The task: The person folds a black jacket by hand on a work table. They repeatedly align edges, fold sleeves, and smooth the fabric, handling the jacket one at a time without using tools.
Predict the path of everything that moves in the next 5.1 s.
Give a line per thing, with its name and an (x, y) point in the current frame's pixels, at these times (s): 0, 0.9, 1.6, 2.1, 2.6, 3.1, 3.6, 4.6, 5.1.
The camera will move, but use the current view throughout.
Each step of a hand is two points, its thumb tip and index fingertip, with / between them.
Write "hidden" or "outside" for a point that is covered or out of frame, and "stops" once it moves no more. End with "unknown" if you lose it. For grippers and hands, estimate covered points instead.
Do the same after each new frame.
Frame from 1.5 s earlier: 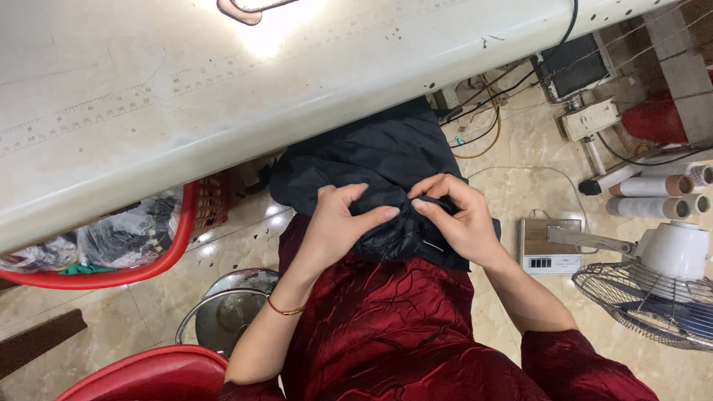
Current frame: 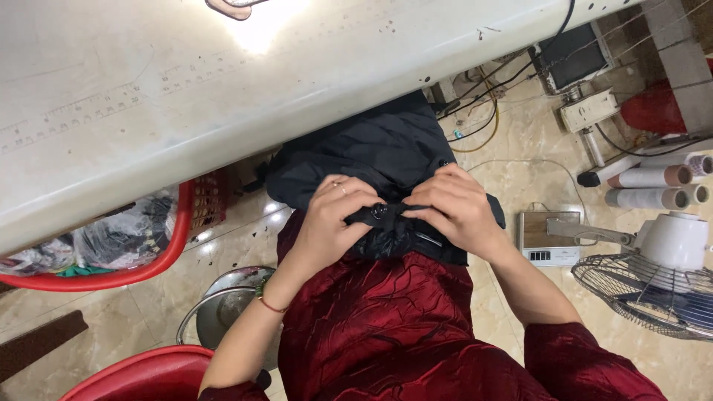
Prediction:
left hand: (379, 211)/(382, 207) (384, 188)/(374, 205) (392, 201)/(384, 216) (390, 203)/(379, 221) (380, 201)/(372, 222) (430, 218)/(422, 190) (418, 222)/(408, 234) (398, 225)/(395, 226) (394, 227)/(383, 216)
right hand: (406, 206)/(405, 204) (448, 184)/(444, 202) (408, 204)/(415, 210) (406, 208)/(411, 209) (474, 181)/(477, 186) (436, 207)/(444, 215) (426, 216)/(429, 196) (412, 220)/(417, 223) (412, 203)/(418, 201)

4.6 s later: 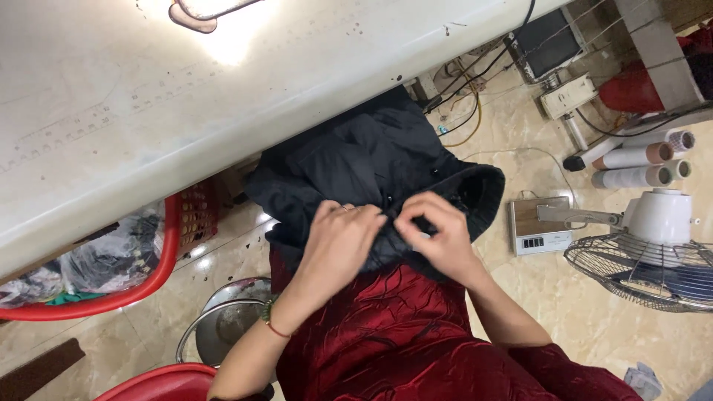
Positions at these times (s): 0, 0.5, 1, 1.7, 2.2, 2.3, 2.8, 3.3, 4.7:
black jacket: (368, 180) (360, 184) (361, 186) (385, 178) (362, 185) (362, 186) (356, 185) (368, 180) (356, 191)
left hand: (383, 224)/(380, 226) (380, 227)/(368, 217) (350, 228)/(351, 204) (412, 197)/(412, 195) (359, 204)/(360, 195) (362, 204)/(358, 209) (366, 207)/(352, 229) (395, 222)/(381, 198) (355, 220)/(327, 237)
right hand: (397, 218)/(402, 220) (396, 201)/(402, 199) (435, 186)/(437, 184) (537, 168)/(520, 171) (435, 147)/(439, 134) (402, 172)/(410, 169) (425, 164)/(430, 172) (397, 212)/(402, 218) (374, 199)/(390, 198)

